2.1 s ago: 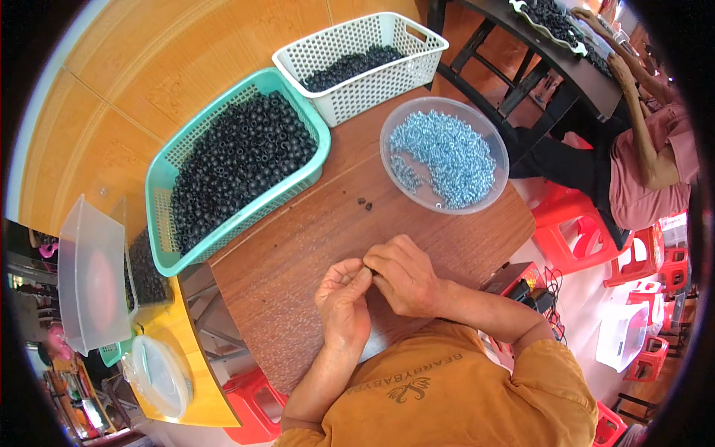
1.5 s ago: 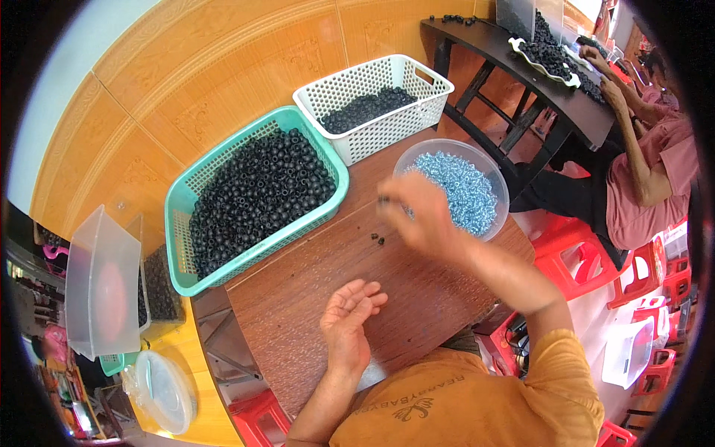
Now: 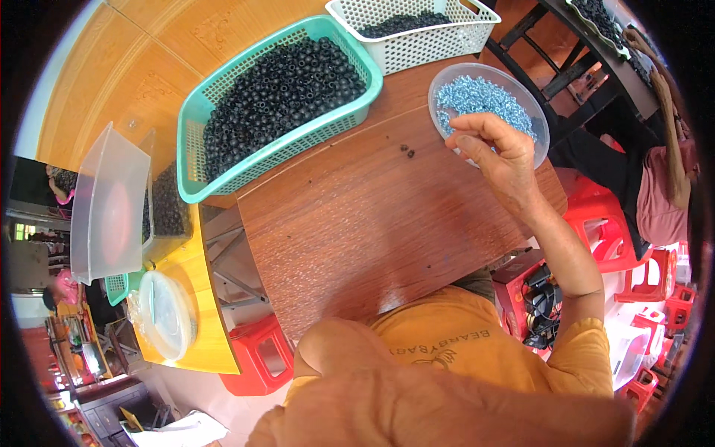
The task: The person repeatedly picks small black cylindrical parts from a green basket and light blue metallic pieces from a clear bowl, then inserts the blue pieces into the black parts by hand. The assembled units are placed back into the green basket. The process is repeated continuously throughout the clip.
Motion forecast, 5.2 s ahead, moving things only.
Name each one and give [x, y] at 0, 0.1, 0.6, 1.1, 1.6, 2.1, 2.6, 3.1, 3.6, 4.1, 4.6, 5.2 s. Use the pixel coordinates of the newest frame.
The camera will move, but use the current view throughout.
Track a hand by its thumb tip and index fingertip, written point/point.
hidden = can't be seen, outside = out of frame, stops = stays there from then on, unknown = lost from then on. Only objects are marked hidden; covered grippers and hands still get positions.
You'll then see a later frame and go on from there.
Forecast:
black cylindrical part: hidden hidden hidden hidden hidden hidden hidden hidden [270, 114] [381, 167] [402, 188] [412, 198]
light blue metallic piece: hidden hidden hidden hidden hidden hidden hidden hidden hidden [445, 169] [418, 194] hidden
right hand: [460, 141]/[455, 126] [461, 145]/[458, 130] [501, 156]/[499, 149] [494, 144]/[489, 137] [473, 137]/[464, 122] [475, 132]/[475, 129] [481, 134]/[479, 124] [487, 139]/[487, 131] [490, 149]/[488, 139] [453, 175]/[451, 165] [425, 202]/[425, 188] [423, 205]/[429, 196]

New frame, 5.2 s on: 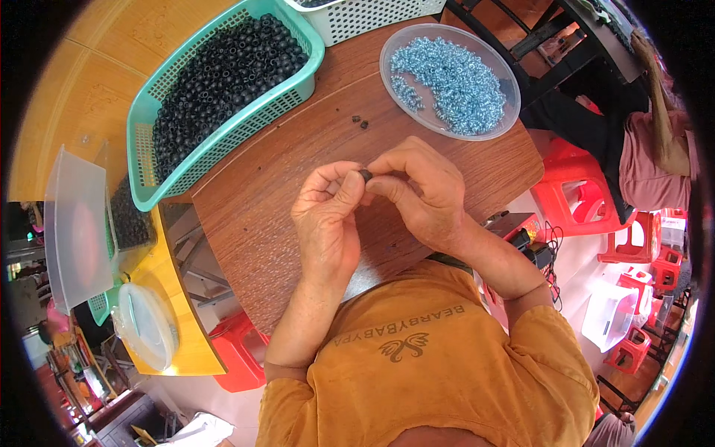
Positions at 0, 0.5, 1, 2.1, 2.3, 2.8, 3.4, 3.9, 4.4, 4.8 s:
black cylindrical part: [364, 175] [365, 181] [366, 185] [356, 179] [363, 185] [370, 189] [371, 190] [369, 187] [378, 190] [377, 181]
small black cap: [364, 125] [364, 125] [364, 125] [375, 173] [377, 180] [378, 189] [379, 186] hidden hidden hidden
left hand: [354, 177]/[353, 168] [359, 184]/[359, 173] [357, 188]/[356, 179] [350, 184]/[346, 174] [357, 189]/[352, 178] [362, 195]/[357, 183] [363, 197]/[359, 184] [353, 192]/[354, 183] [361, 196]/[361, 190] [370, 191]/[367, 178]
right hand: [378, 182]/[382, 172] [375, 178]/[380, 175] [376, 167]/[382, 165] [384, 175]/[380, 163] [387, 186]/[386, 173] [388, 196]/[388, 182] [388, 191]/[387, 179] [383, 200]/[380, 178] [386, 200]/[389, 184] [382, 186]/[385, 168]

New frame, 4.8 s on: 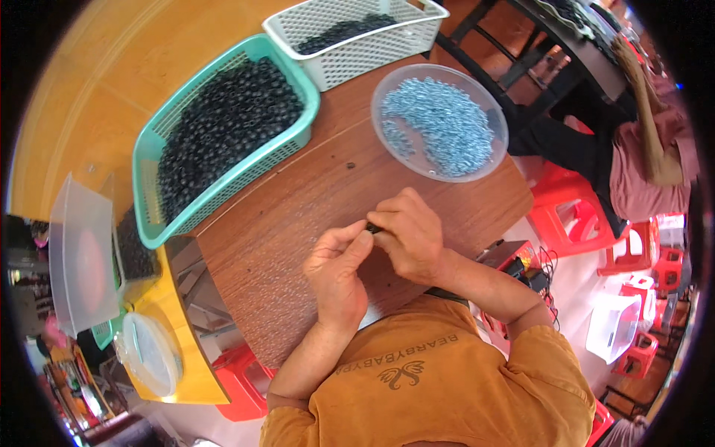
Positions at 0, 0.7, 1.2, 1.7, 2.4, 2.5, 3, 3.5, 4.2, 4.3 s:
black cylindrical part: hidden hidden hidden [269, 189] [362, 233] [368, 234] stops
left hand: [364, 237]/[362, 225] [232, 151]/[230, 136] [236, 144]/[234, 138] [260, 190]/[267, 174] [355, 236]/[358, 222] [361, 236]/[363, 223] stops
right hand: [376, 232]/[378, 216] [372, 0]/outside [414, 94]/[412, 90] [447, 149]/[438, 143] [442, 162]/[439, 156] [442, 160]/[441, 155] [443, 157]/[438, 152] [444, 154]/[440, 147] [432, 159]/[411, 130] [433, 158]/[412, 129]

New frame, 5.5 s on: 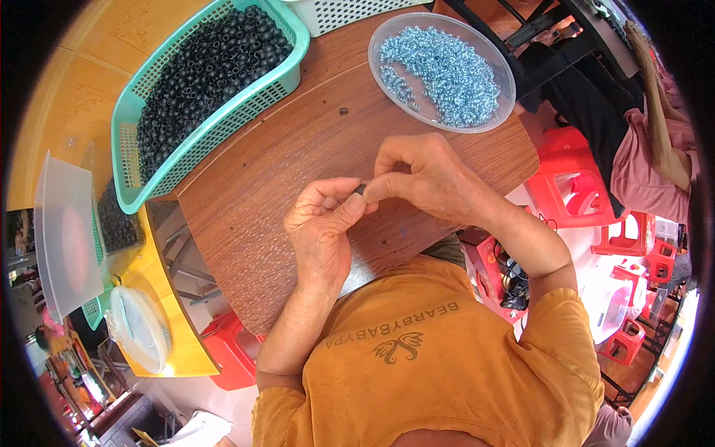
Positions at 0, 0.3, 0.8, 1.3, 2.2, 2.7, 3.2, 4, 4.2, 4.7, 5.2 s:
black cylindrical part: [361, 190] [356, 195] [329, 190] [341, 187] [346, 190] [352, 195] [352, 185] [364, 185] [366, 189] [355, 167] outside
small black cap: [343, 111] [343, 111] hidden hidden [350, 188] hidden hidden hidden hidden hidden hidden
left hand: [360, 197]/[353, 183] [352, 197]/[349, 184] [324, 196]/[324, 183] [333, 193]/[334, 179] [339, 196]/[338, 182] [348, 200]/[345, 185] [344, 190]/[343, 180] [353, 190]/[347, 182] [357, 194]/[350, 186] [348, 183]/[347, 174] [297, 206]/[292, 185]
right hand: [375, 189]/[390, 184] [367, 180]/[377, 179] [339, 119]/[339, 114] [349, 167]/[353, 165] [361, 191]/[357, 180] [367, 191]/[362, 184] [367, 189]/[364, 176] [369, 196]/[377, 177] [368, 199]/[378, 187] [365, 168]/[367, 149] outside

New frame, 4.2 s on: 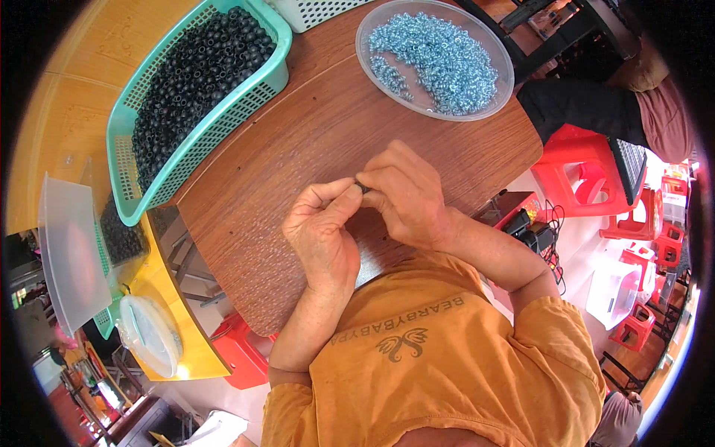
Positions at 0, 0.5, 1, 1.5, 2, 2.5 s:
black cylindrical part: [361, 186] [349, 164] outside hidden hidden hidden
left hand: [352, 191]/[345, 184] [342, 181]/[342, 171] [285, 211]/[279, 190] unknown
right hand: [364, 196]/[372, 183] [359, 164]/[359, 145] outside [402, 47]/[392, 39] [479, 137]/[471, 125] [495, 187]/[491, 176]

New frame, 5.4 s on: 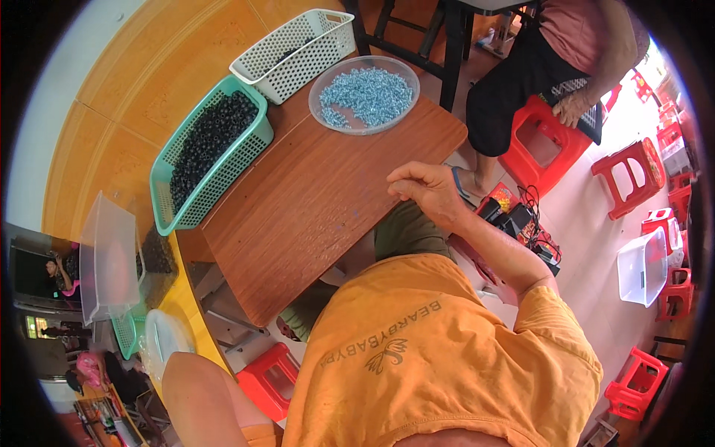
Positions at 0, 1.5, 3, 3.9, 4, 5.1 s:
black cylindrical part: hidden hidden [289, 155] [315, 173] [318, 176] [325, 166]
right hand: [397, 186]/[392, 182] [370, 123]/[351, 116] [317, 145]/[311, 132] [358, 117]/[353, 112] [365, 107]/[357, 103] [350, 111]/[349, 112]

